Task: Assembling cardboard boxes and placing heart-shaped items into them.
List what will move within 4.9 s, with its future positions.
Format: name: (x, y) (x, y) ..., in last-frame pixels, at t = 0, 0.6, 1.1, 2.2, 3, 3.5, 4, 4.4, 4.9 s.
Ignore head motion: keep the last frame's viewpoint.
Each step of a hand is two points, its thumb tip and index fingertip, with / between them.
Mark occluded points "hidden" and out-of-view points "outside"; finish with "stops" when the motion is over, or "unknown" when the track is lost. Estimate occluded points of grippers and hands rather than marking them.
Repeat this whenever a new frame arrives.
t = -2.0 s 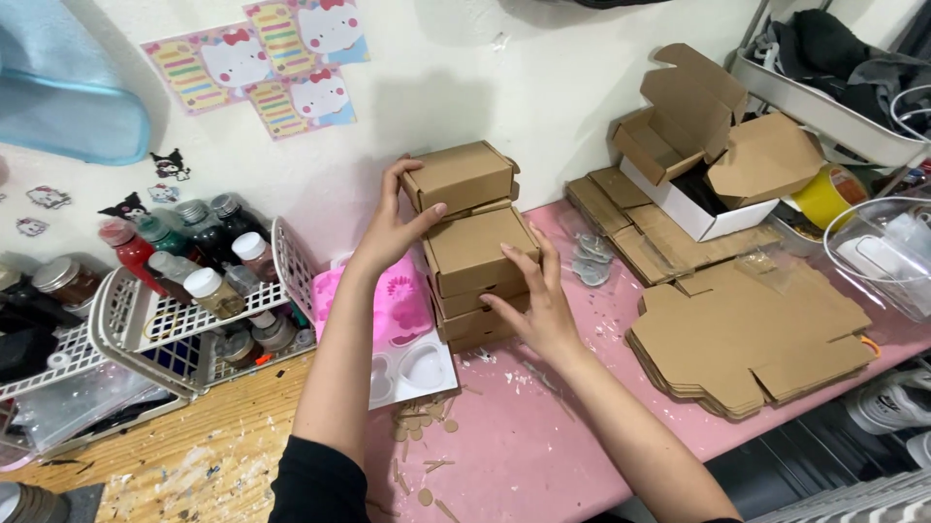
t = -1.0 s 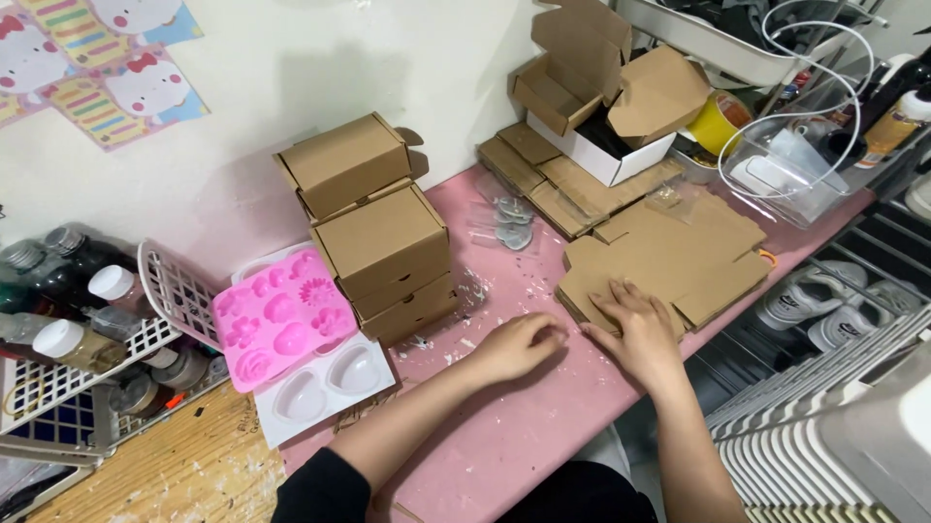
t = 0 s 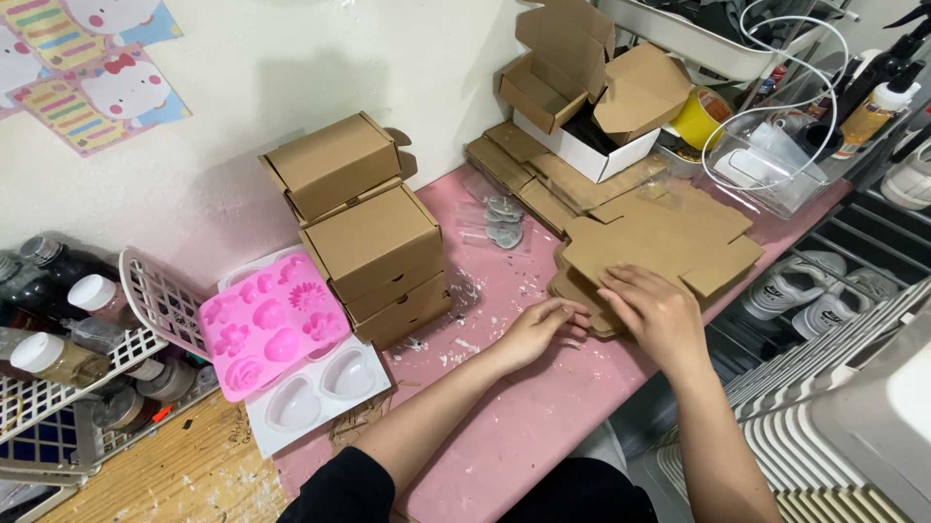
brown cardboard box blank with round hole: hidden hidden (571, 287) (642, 330) (560, 333) (580, 371) (606, 313) (555, 242) (558, 237)
flat brown cardboard box blank: (658, 247) (666, 249) (571, 282) (642, 324) (560, 330) (573, 372) hidden hidden hidden
left hand: (567, 309)/(584, 311) (600, 290)/(615, 294) (486, 287)/(495, 281) (460, 312)/(475, 305) (448, 349)/(449, 337) (466, 351)/(448, 288) (530, 292)/(536, 286) (497, 248)/(503, 242) (528, 273)/(522, 255)
right hand: (603, 298)/(606, 280) (622, 308)/(618, 291) (628, 306)/(626, 281) (748, 342)/(758, 333) (690, 318)/(668, 303) (746, 338)/(683, 344) (684, 460)/(683, 392) (633, 329)/(675, 296) (610, 324)/(624, 302)

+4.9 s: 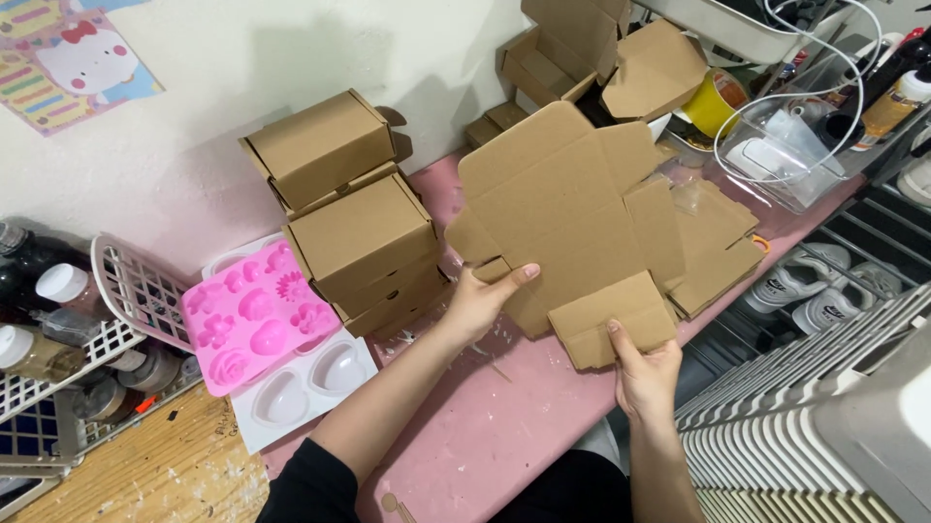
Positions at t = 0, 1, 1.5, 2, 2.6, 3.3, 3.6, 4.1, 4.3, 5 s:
brown cardboard box blank with round hole: (564, 230) (580, 227) (569, 223) (574, 222) (577, 217) (631, 189) (701, 231) (687, 252) (843, 228) (733, 193)
flat brown cardboard box blank: hidden hidden hidden hidden (535, 276) (494, 112) (461, 134) (456, 127) (551, 187) hidden
left hand: (530, 270)/(524, 248) (531, 306)/(539, 240) (489, 282)/(527, 235) (518, 286)/(556, 264) (512, 284)/(552, 277) (448, 240)/(451, 239) (396, 222)/(401, 215) (388, 217)/(397, 202) (469, 227)/(464, 199) (656, 372)/(668, 310)
right hand: (615, 324)/(631, 301) (626, 327)/(638, 301) (624, 329)/(633, 307) (614, 330)/(618, 309) (613, 330)/(618, 306) (650, 311)/(659, 302) (702, 333)/(723, 334) (647, 338)/(673, 312) (743, 356)/(784, 339) (701, 342)/(716, 310)

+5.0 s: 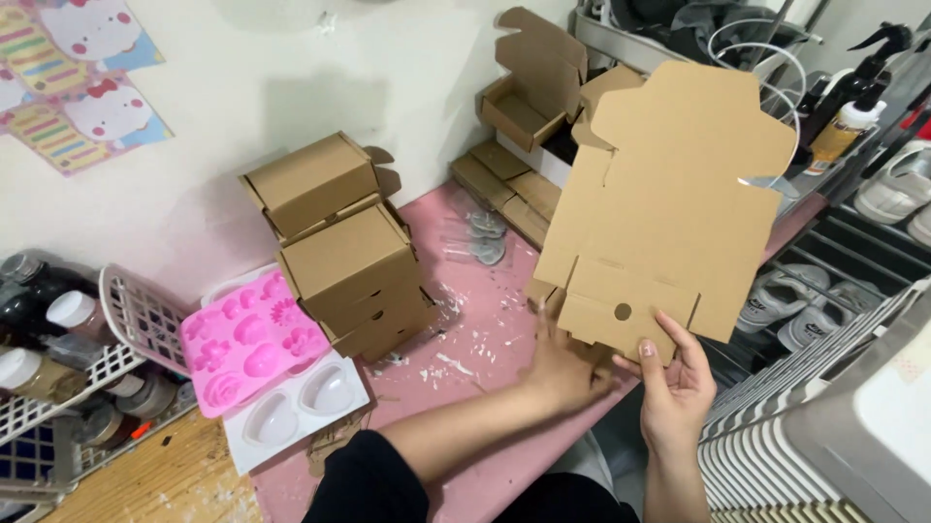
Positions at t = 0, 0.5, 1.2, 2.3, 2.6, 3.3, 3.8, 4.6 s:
brown cardboard box blank with round hole: (663, 206) (628, 219) (543, 247) (567, 270) (514, 257) (511, 268) (513, 249) (506, 273)
left hand: (615, 377)/(621, 317) (526, 417)/(523, 364) (399, 444)/(389, 400) (486, 398)/(485, 378) (468, 375)/(458, 340) (461, 369)/(453, 339) (455, 370)/(445, 331) (466, 375)/(476, 359)
right hand: (647, 344)/(659, 313) (623, 346)/(631, 315) (561, 372)/(563, 341) (559, 339)/(561, 323) (564, 349)/(558, 323) (579, 365)/(573, 336) (535, 359)/(532, 340) (532, 381)/(519, 363)

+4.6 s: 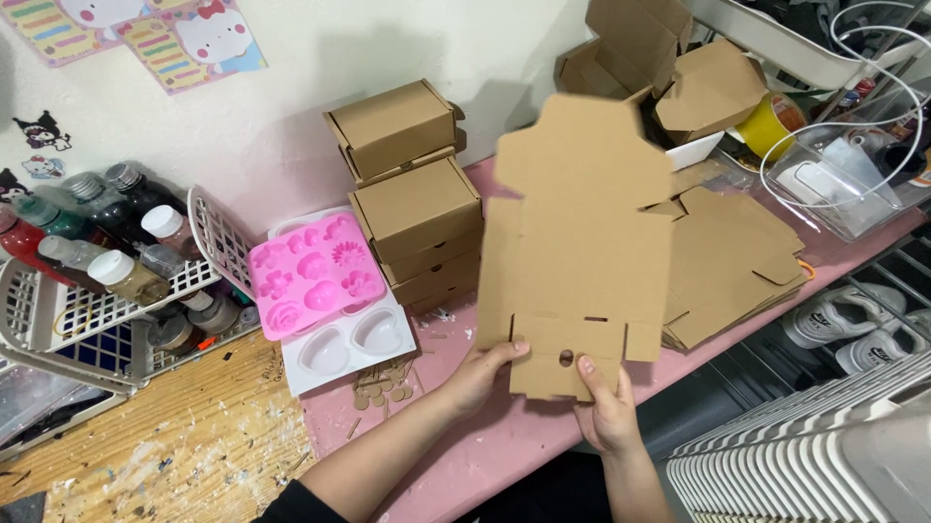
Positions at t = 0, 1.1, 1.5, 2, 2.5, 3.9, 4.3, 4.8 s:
brown cardboard box blank with round hole: (579, 250) (546, 276) (455, 350) (635, 264) (625, 193) (643, 292) (620, 308) (599, 306)
left hand: (524, 343)/(533, 331) (525, 338)/(540, 337) (531, 337)/(548, 338) (536, 321)/(546, 319) (517, 256)/(517, 251) (519, 336)/(534, 336) (525, 347)/(524, 296) (526, 367)/(524, 299)
right hand: (588, 361)/(576, 342) (558, 407)/(558, 384) (546, 382)/(545, 335) (568, 345)/(551, 332) (504, 389)/(510, 345) (652, 330)/(662, 313) (640, 334)/(650, 320) (638, 325)/(642, 313)

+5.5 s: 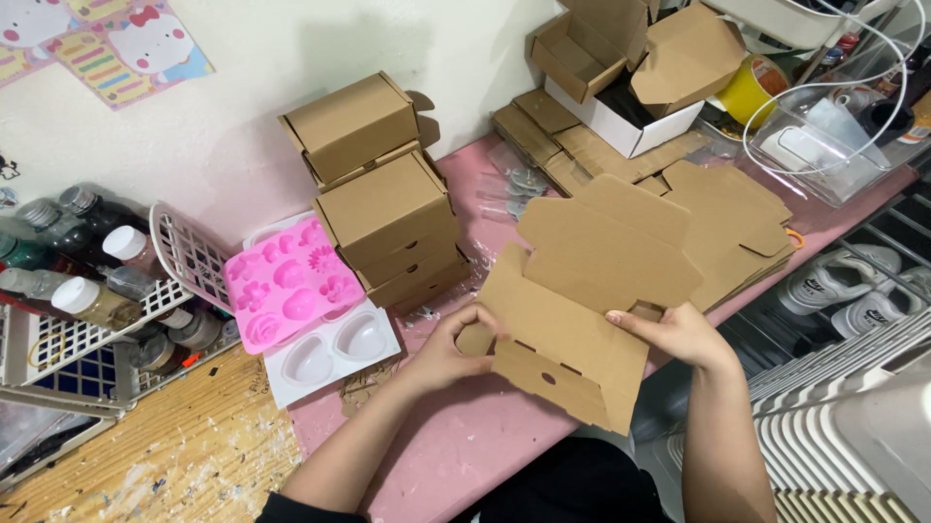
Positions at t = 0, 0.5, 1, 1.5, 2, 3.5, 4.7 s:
brown cardboard box blank with round hole: (585, 302) (577, 284) (594, 287) (568, 298) (559, 309) (547, 336) (532, 322)
left hand: (492, 359)/(487, 316) (499, 338)/(483, 329) (512, 356)/(496, 344) (512, 380)/(498, 324) (498, 412)/(491, 339) (520, 394)/(514, 333) (544, 363)/(521, 296)
right hand: (617, 314)/(616, 299) (651, 428)/(661, 284) (635, 378)/(656, 335) (647, 344)/(656, 269) (636, 357)/(630, 284) (586, 380)/(587, 316) (537, 394)/(537, 310)

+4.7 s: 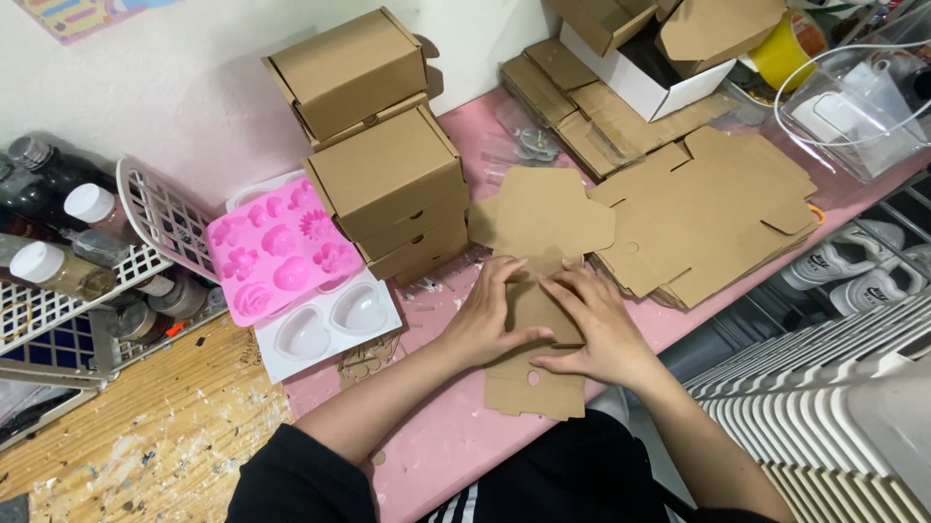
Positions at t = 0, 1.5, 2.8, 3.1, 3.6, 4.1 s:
brown cardboard box blank with round hole: (538, 291) (543, 283) (546, 261) (545, 261) (541, 260) (537, 261)
left hand: (549, 334)/(527, 263) (513, 428)/(515, 369) (514, 323)/(501, 302) (523, 335)/(523, 293) (511, 340)/(515, 324) (502, 348)/(510, 333)
right hand: (540, 366)/(543, 278) (523, 341)/(517, 326) (580, 337)/(602, 293) (570, 337)/(578, 305) (560, 344)/(566, 326) (562, 351)/(565, 336)

